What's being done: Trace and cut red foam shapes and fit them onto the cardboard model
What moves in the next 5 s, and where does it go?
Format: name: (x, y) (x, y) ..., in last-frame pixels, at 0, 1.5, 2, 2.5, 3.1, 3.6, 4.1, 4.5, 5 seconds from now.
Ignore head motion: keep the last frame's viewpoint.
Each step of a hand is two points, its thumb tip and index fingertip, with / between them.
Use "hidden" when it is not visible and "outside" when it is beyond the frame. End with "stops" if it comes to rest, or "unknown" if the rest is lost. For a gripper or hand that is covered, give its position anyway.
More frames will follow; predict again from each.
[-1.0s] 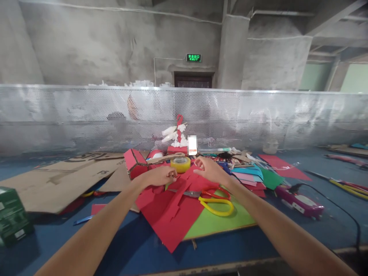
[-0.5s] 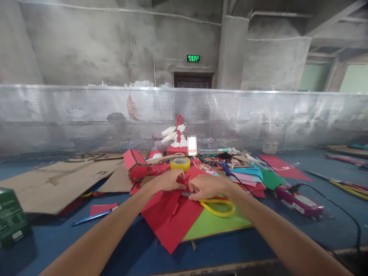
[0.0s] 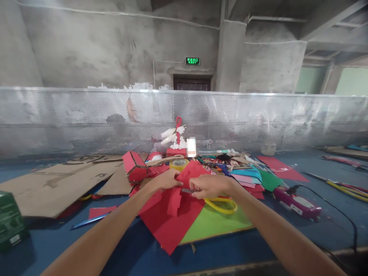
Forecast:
large red foam sheet: (173, 212) (184, 189) (190, 210) (187, 221) (193, 213) stops
red hook-shaped foam cutout: (175, 196) (183, 177) (180, 192) (181, 190) (179, 194) (178, 200) stops
scissors with yellow and red handles: (213, 202) (218, 196) (220, 200) stops
left hand: (183, 185)/(180, 181) (175, 166)/(172, 165) (183, 183)/(179, 180) (176, 185)/(177, 177) (174, 197)/(178, 196) unknown
right hand: (196, 197)/(198, 195) (206, 179)/(202, 175) (203, 160)/(199, 163) (198, 173)/(196, 166) (185, 184)/(181, 182) (184, 184)/(178, 179) (185, 183)/(178, 177) (188, 183)/(180, 177) (188, 177)/(181, 173)

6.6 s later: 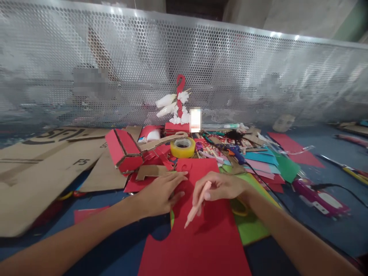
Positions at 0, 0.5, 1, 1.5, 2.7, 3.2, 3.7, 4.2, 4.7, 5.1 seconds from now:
large red foam sheet: (198, 230) (198, 230) (198, 230) (199, 218) (199, 213) (201, 216) stops
pink marker pen: (197, 205) (195, 210) (195, 210) (209, 154) (203, 141) (207, 175) (202, 187) stops
left hand: (182, 192)/(189, 179) (182, 193)/(189, 180) (184, 197)/(189, 179) (184, 196)/(188, 180) (186, 189)/(187, 177) (190, 204)/(189, 179) (190, 217)/(188, 178) (189, 215)/(188, 177) (188, 214)/(187, 176) (187, 214)/(184, 201)
right hand: (204, 198)/(196, 210) (205, 204)/(190, 214) (208, 202)/(192, 214) (206, 161)/(204, 158) (203, 153)/(199, 151) (209, 171)/(206, 178) (200, 196)/(197, 195) (198, 197)/(197, 199) (202, 196)/(202, 196) (200, 197)/(201, 198)

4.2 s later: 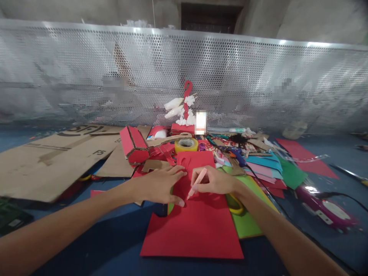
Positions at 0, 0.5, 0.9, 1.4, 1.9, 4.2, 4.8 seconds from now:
pink marker pen: (197, 183) (199, 183) (198, 183) (198, 184) (197, 183) (197, 172) (198, 169)
left hand: (184, 206)/(187, 173) (184, 205)/(187, 173) (183, 205)/(182, 193) (183, 203)/(180, 208) (181, 209)/(183, 207) (173, 208)/(184, 204) (173, 207)/(185, 204)
right hand: (193, 190)/(193, 192) (198, 190)/(198, 190) (196, 190)/(197, 192) (196, 191)/(197, 189) (193, 189)/(194, 194) (192, 174)/(195, 176) (191, 171)/(194, 175)

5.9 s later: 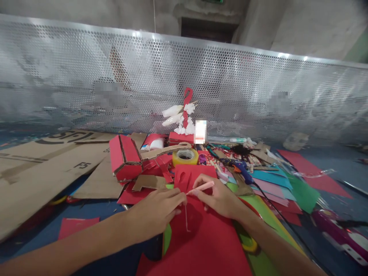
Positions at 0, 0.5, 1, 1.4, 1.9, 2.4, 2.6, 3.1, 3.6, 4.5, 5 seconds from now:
pink marker pen: (201, 188) (201, 188) (201, 187) (201, 186) (202, 183) (205, 177) (205, 177) (203, 184) (203, 181) stops
left hand: (176, 208)/(182, 210) (177, 209)/(186, 198) stops
right hand: (193, 191)/(196, 194) (193, 191)/(197, 193) (193, 188)/(196, 191) (193, 187)/(195, 192) (196, 184)/(196, 187) (199, 179)/(196, 180) (197, 178)/(198, 180) (197, 185)/(198, 188) (195, 182)/(197, 186) stops

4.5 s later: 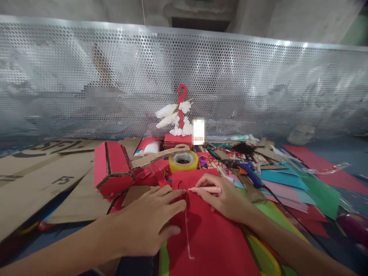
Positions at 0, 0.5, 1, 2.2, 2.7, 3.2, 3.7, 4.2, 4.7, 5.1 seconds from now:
pink marker pen: (205, 189) (205, 190) (206, 188) (205, 187) (213, 179) (232, 192) (236, 206) (220, 174) (199, 166) (196, 165)
left hand: (175, 229)/(186, 214) (176, 229)/(185, 214) (176, 230)/(185, 215) (177, 232)/(185, 198) (177, 231)/(185, 198) (176, 228)/(186, 201) stops
right hand: (196, 190)/(199, 194) (197, 192)/(199, 195) (197, 188)/(199, 192) (198, 187)/(198, 190) (205, 179)/(200, 176) (228, 201)/(220, 191) (253, 230)/(235, 212) (224, 176)/(218, 172) (188, 183)/(197, 168) (187, 181)/(194, 166)

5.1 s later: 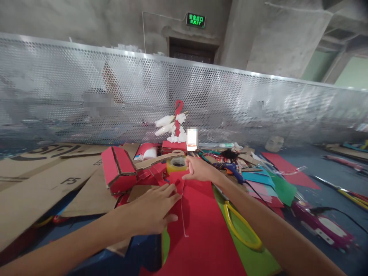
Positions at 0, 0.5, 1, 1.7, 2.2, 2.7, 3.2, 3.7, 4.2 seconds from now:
red hook-shaped foam cutout: (177, 205) (177, 205) (177, 205) (177, 205) (177, 207) (155, 209) (151, 211) (149, 212) (150, 206)
pink marker pen: (190, 167) (185, 168) (183, 170) (183, 171) (183, 172) (184, 171) (188, 169) (187, 172) (183, 173)
left hand: (174, 217)/(180, 198) (175, 217)/(181, 200) (175, 217)/(182, 199) (175, 217)/(183, 197) (176, 215)/(184, 196) (166, 204)/(164, 196) (167, 208)/(163, 197) (169, 197)/(164, 197) (162, 186)/(171, 180)
right hand: (182, 180)/(188, 168) (181, 183)/(182, 170) (185, 186)/(181, 172) (183, 185)/(182, 173) (184, 185)/(180, 173) (187, 186)/(182, 173) (188, 184)/(184, 171) (186, 187)/(183, 174) (183, 190)/(180, 175)

